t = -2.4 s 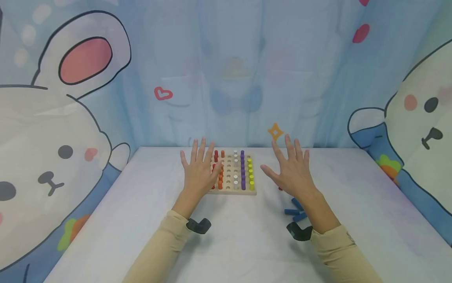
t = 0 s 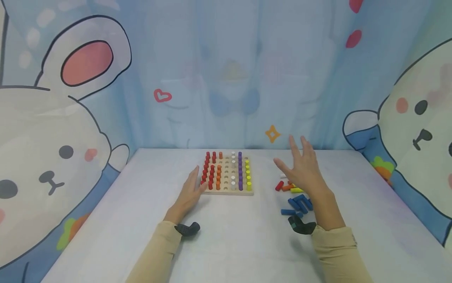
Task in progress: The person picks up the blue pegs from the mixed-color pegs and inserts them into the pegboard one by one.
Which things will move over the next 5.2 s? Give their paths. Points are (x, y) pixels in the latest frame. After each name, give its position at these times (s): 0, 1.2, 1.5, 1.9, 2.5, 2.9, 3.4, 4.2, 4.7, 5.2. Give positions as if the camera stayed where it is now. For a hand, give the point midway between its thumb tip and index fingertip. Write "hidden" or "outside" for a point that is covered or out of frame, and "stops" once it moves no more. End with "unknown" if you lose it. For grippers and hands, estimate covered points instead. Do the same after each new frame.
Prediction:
blue cylindrical peg: (308, 204) (308, 204) (308, 204) (308, 204) (308, 204) (314, 204) (314, 204) (312, 201) (311, 194) (305, 189)
right hand: (293, 148) (309, 162) (309, 175) (318, 188) (320, 196) (321, 198) (321, 198) (321, 198) (319, 192) (315, 185)

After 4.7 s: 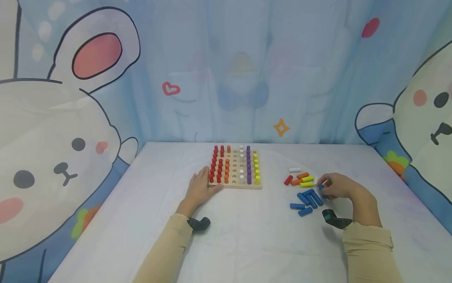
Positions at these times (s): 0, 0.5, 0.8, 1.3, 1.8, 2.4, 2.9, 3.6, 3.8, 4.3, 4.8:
blue cylindrical peg: (323, 189) (317, 184) (311, 178) (297, 168) (280, 163) (259, 151) (256, 145) (241, 144) (240, 145) (238, 149) (235, 150)
right hand: (330, 188) (325, 180) (320, 175) (308, 167) (292, 163) (272, 151) (267, 146) (254, 145) (252, 145) (250, 146) (247, 145)

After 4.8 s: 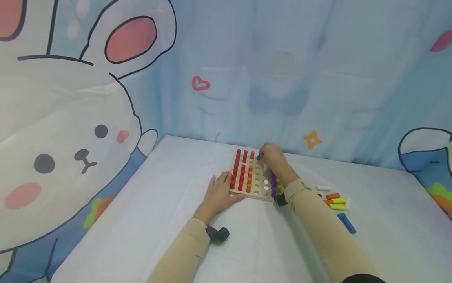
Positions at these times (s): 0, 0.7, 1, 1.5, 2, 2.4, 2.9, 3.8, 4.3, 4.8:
right hand: (272, 153) (269, 153) (269, 154) (272, 157) (266, 155) (264, 151) (273, 151) (292, 147) (299, 151) (313, 152)

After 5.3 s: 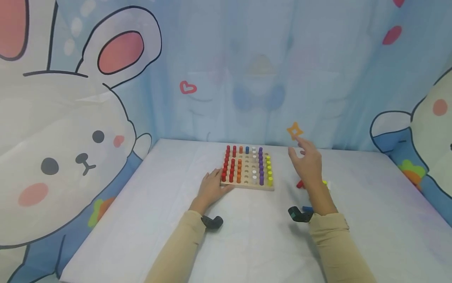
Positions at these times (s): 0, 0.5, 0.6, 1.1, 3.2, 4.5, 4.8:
right hand: (302, 141) (308, 141) (309, 141) (326, 147) (339, 200) (341, 195) (342, 196)

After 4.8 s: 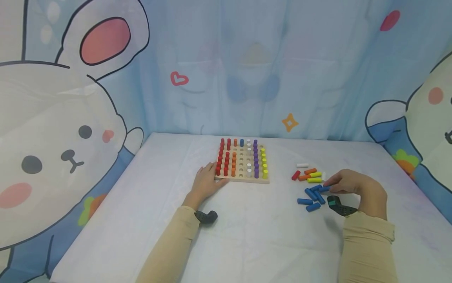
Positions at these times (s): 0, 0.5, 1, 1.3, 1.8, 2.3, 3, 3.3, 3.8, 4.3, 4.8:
blue cylindrical peg: (324, 189) (326, 184) (320, 173) (314, 166) (307, 159) (302, 154) (299, 148) (296, 147) (287, 145) (277, 143) (269, 143)
right hand: (337, 188) (338, 183) (332, 171) (327, 164) (320, 158) (314, 153) (312, 149) (308, 148) (300, 145) (290, 143) (283, 144)

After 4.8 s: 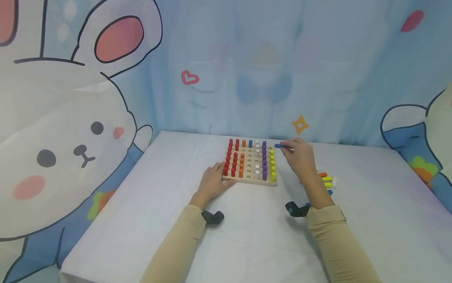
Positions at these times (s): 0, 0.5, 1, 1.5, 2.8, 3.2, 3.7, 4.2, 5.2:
blue cylindrical peg: (279, 145) (270, 147) (261, 145) (255, 148) (252, 151) stops
right hand: (292, 146) (285, 146) (274, 145) (269, 147) (263, 148) (261, 147) (262, 148) (263, 147) (298, 162)

